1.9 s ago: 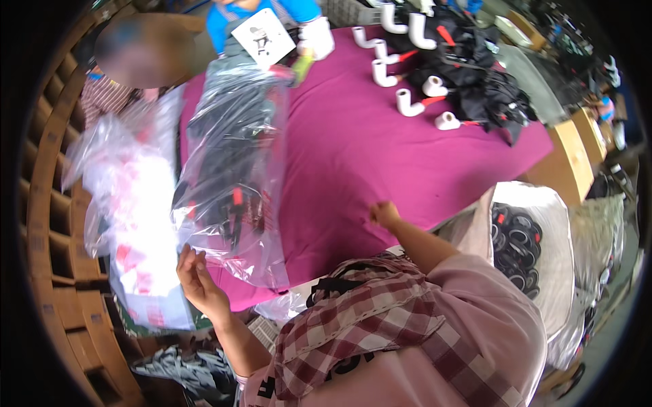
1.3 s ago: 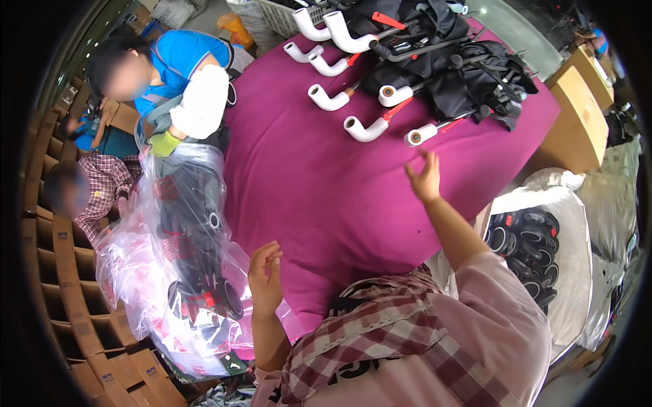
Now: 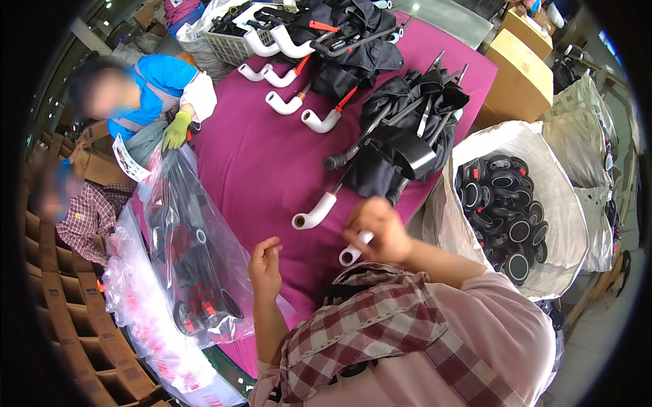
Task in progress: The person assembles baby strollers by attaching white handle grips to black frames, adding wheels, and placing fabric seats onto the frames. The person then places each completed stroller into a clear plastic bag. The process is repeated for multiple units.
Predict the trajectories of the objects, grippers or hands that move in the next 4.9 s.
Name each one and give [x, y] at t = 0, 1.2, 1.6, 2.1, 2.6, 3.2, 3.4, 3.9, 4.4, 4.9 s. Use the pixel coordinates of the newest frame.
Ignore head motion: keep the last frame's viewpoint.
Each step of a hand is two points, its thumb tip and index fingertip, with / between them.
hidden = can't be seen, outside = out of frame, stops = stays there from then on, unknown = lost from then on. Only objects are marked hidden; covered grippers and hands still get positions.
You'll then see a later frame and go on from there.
black folded stroller frame with white handles: [402, 137] [407, 136] [407, 125] [399, 154] [402, 156] [334, 195] [305, 200] [303, 214] [286, 203] [236, 214]
left hand: [275, 248]/[276, 239] [351, 174]/[353, 167] [335, 157]/[336, 154] [345, 224]/[327, 211] [328, 209]/[319, 207] [317, 260]/[305, 251] [357, 250]/[356, 248] [336, 251]/[335, 244] [304, 244]/[299, 243] [307, 271]/[298, 260]
right hand: [349, 235]/[357, 234] [365, 244]/[369, 241] [342, 231]/[349, 224] [452, 87]/[459, 89] [456, 115]/[464, 117] [404, 180]/[410, 181] [375, 213]/[389, 201] [420, 183]/[426, 177] [423, 213]/[432, 213] [361, 257]/[369, 250]

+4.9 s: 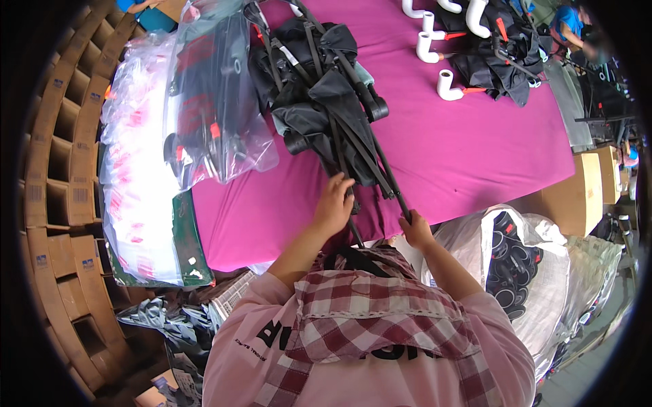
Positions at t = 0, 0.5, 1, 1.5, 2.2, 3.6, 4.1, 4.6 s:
gray-green fabric canopy: hidden hidden [165, 343] [153, 340] [146, 361] [319, 230] [301, 251] [328, 208]
left hand: [351, 198]/[352, 181] [287, 275]/[285, 268] [264, 321]/[253, 317] [185, 302]/[170, 302] [144, 395]/[139, 387] [245, 224]/[231, 206] [237, 229]/[201, 190] [265, 224]/[188, 169]
right hand: [398, 220]/[406, 219] [339, 237]/[339, 234] [298, 297]/[298, 295] [267, 328]/[267, 324] [267, 318]/[269, 314] [410, 194]/[400, 190] [410, 214]/[427, 195] [419, 158]/[401, 155]

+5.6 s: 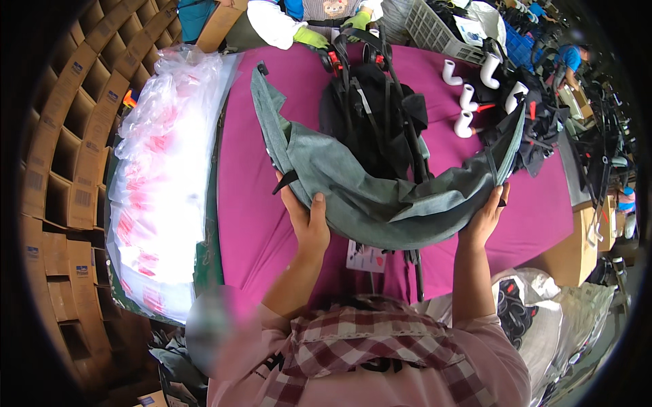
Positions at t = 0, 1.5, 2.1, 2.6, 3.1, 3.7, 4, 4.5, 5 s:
gray-green fabric canopy: [382, 198] [372, 93] stops
black double wheel with red brake: hidden hidden hidden hidden hidden hidden [501, 351] [517, 335] [508, 302]
right hand: [500, 187]/[501, 176] [429, 302]/[424, 303] [512, 323]/[510, 323] [475, 355]/[475, 360] [488, 347]/[490, 347] [487, 353]/[495, 341] [479, 362]/[491, 355] [510, 348]/[517, 347] [510, 314]/[506, 319]

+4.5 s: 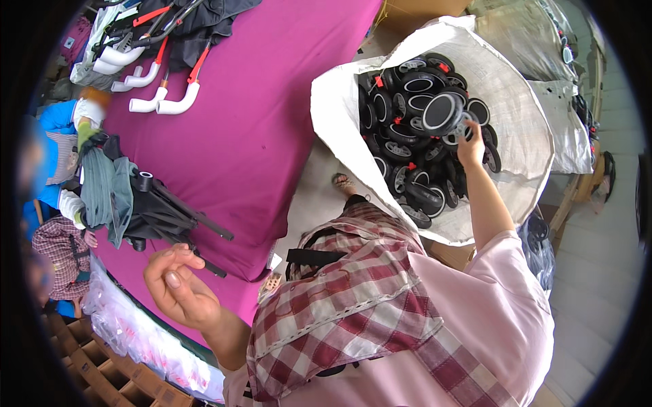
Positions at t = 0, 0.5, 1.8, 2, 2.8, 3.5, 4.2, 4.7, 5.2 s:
black double wheel with red brake: [446, 115] [406, 92] [211, 265] [194, 267] stops
black double wheel with red brake: hidden [422, 118] [214, 207] [209, 218] [201, 221] stops
clear plastic bag with red print: hidden hidden hidden hidden [173, 353] [173, 353] [165, 325] [171, 327] [203, 314]
left hand: [166, 274]/[171, 251] [207, 217]/[207, 203] [228, 273]/[214, 274] [214, 276]/[199, 275] [183, 323]/[170, 330] [167, 317]/[156, 322] [168, 291]/[172, 292] [179, 352]/[187, 349] [229, 335]/[226, 337]
right hand: [459, 134]/[466, 123] [422, 99]/[432, 105] [227, 195]/[228, 172] [210, 220]/[211, 201] [198, 301]/[199, 300] [206, 318]/[205, 312] [212, 308]/[212, 300] [203, 309]/[203, 305] [200, 304]/[201, 301]

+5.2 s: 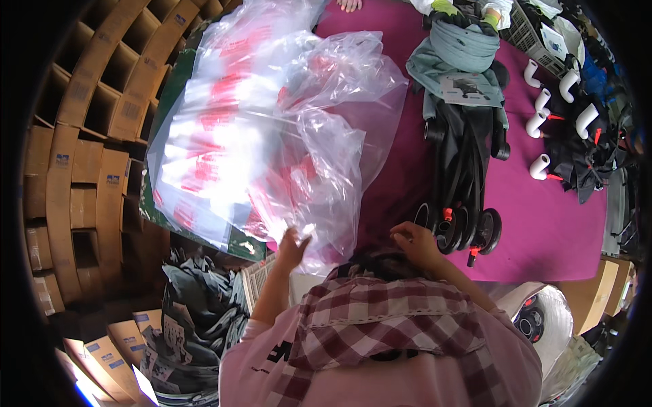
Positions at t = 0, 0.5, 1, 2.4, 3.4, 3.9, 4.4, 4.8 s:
clear plastic bag with red print: [306, 183] [325, 177] [353, 187] [398, 256] [199, 306] [206, 267] [274, 257] [318, 226]
left hand: [310, 240]/[296, 229] [355, 183]/[355, 176] [337, 274]/[336, 269] [342, 271]/[329, 257] [198, 372]/[192, 368] [233, 345]/[230, 334] [265, 313]/[236, 280] [304, 273]/[284, 237]
right hand: [395, 236]/[394, 231] [412, 231]/[411, 222] [420, 159]/[414, 160] [478, 254]/[460, 249] [157, 323]/[141, 306] [264, 208]/[258, 186] [350, 315]/[351, 290] [331, 265]/[325, 210]

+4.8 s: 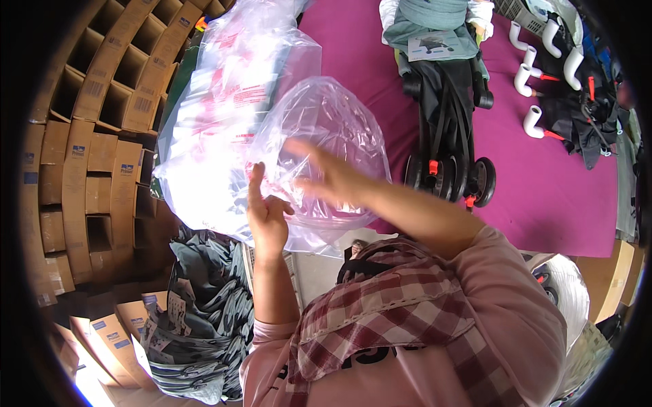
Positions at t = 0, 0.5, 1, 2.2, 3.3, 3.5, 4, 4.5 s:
clear plastic bag with red print: [295, 168] [315, 176] [366, 173] [394, 112] [384, 83] stops
black folded stroller frame with white handles: hidden hidden hidden [592, 143] [592, 143] [592, 143] [597, 129] [584, 164]
left hand: [275, 204]/[256, 168] [352, 164]/[346, 137] [361, 89]/[351, 85] [352, 109]/[349, 76] [522, 30]/[534, 9] unknown
right hand: [293, 189]/[293, 143] [383, 243]/[388, 236] [460, 198]/[457, 188] [473, 144]/[451, 151] [481, 186]/[480, 190] [513, 192]/[509, 195] [526, 152]/[520, 156] [524, 197]/[520, 197]

